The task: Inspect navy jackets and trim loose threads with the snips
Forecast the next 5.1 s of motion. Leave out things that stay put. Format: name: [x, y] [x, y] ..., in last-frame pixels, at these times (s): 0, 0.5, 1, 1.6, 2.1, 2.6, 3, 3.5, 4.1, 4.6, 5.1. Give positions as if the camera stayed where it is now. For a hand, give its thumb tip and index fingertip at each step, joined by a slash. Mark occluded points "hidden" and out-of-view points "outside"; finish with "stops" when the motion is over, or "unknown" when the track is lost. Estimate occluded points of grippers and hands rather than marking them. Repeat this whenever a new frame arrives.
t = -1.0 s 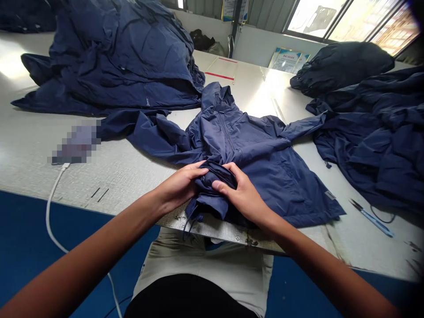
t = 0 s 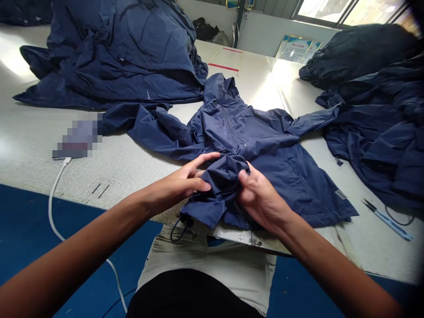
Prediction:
navy hooded zip jacket: [237, 150] [238, 151] [229, 151] [224, 152] [227, 156] [236, 153] [235, 144] [234, 144] [241, 148] [238, 165] [242, 166]
left hand: [214, 190]/[221, 156] [199, 179]/[205, 144] [152, 212]/[167, 193] [159, 231]/[178, 226] [183, 190]/[195, 169] unknown
right hand: [236, 168]/[231, 162] [214, 222]/[199, 191] [227, 168]/[225, 145] [180, 146]/[181, 134] [249, 155]/[242, 141] [338, 218]/[324, 205] [299, 196]/[292, 196] [281, 179]/[291, 184] [291, 184]/[289, 178] [276, 189]/[275, 197] [279, 199]/[269, 192]

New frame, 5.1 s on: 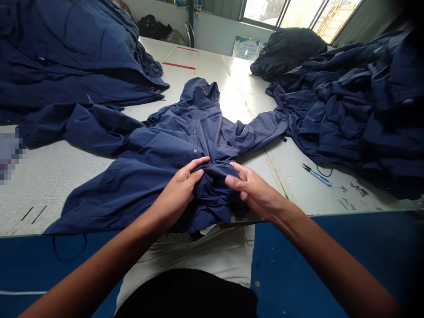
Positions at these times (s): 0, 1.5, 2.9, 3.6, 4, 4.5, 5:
navy hooded zip jacket: [193, 155] [198, 156] [209, 150] [206, 149] [204, 147] [202, 153] [210, 137]
left hand: [209, 169]/[212, 158] [211, 188]/[214, 155] [231, 139]/[230, 137] [231, 132]/[235, 132] [182, 176]/[192, 155] [194, 143]/[197, 135] [203, 128]/[203, 123]
right hand: [223, 175]/[220, 172] [228, 187]/[226, 182] [255, 204]/[248, 192] [241, 189]/[236, 171] [250, 189]/[243, 170] [224, 143]/[223, 132] [234, 126]/[230, 122]

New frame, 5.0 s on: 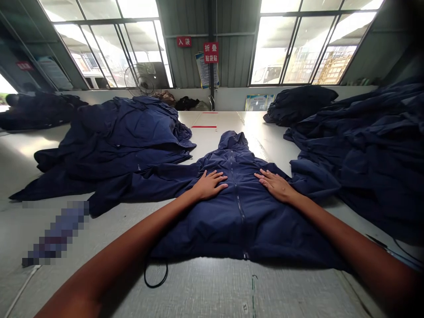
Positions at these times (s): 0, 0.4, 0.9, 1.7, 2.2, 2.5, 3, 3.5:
navy hooded zip jacket: [235, 193] [239, 187] [240, 187] [239, 183] stops
left hand: [228, 186]/[228, 178] [224, 178]/[226, 178] [221, 250]/[228, 234] [202, 210]/[200, 207] [197, 206]/[203, 207] [194, 209]/[203, 206] [195, 206]/[201, 206] [191, 194]/[193, 194]
right hand: [260, 180]/[255, 174] [260, 176]/[255, 169] [255, 226]/[257, 222] [257, 215]/[254, 213] [264, 216]/[262, 212] [265, 217]/[260, 214] [263, 215]/[260, 221] [275, 231]/[266, 218]

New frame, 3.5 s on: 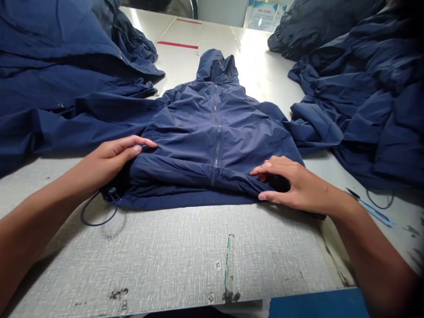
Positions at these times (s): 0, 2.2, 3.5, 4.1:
left hand: [146, 148]/[155, 147] [136, 139]/[140, 136] [147, 176]/[156, 149] [152, 171]/[161, 151]
right hand: [260, 192]/[251, 178] [294, 148]/[289, 137] [273, 164]/[269, 165] [283, 158]/[277, 154]

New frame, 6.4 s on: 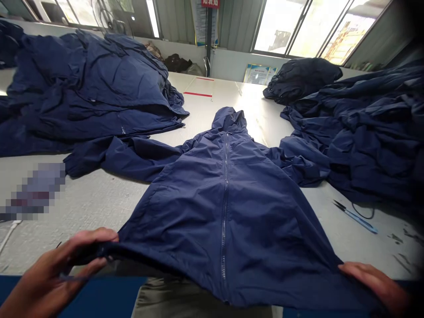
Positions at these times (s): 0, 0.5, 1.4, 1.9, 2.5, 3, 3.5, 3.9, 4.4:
navy hooded zip jacket: [226, 190] [228, 179] [227, 162] [231, 163] [225, 189] [221, 189] [218, 186] [221, 187] [229, 203]
left hand: [107, 245]/[113, 230] [149, 165]/[148, 165] [160, 151]/[161, 150] [158, 149]/[160, 145] [215, 145]/[216, 139] [236, 132]/[234, 128] [225, 128]/[221, 127] [225, 122]/[220, 121] [232, 161]/[231, 166]

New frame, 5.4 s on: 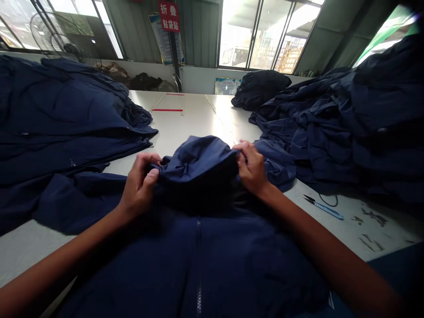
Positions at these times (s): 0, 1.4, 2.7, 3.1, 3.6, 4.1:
navy hooded zip jacket: [199, 234] [198, 243] [199, 241] [199, 235] [199, 232] [198, 237]
left hand: [161, 172]/[164, 165] [165, 175]/[178, 173] [176, 163]/[181, 167] [177, 152]/[188, 160] [175, 161]/[188, 170] [185, 174]/[190, 175]
right hand: [234, 154]/[228, 156] [225, 166]/[225, 173] [217, 165]/[216, 166] [218, 173]/[215, 161] [226, 170]/[225, 163] [221, 167]/[217, 157]

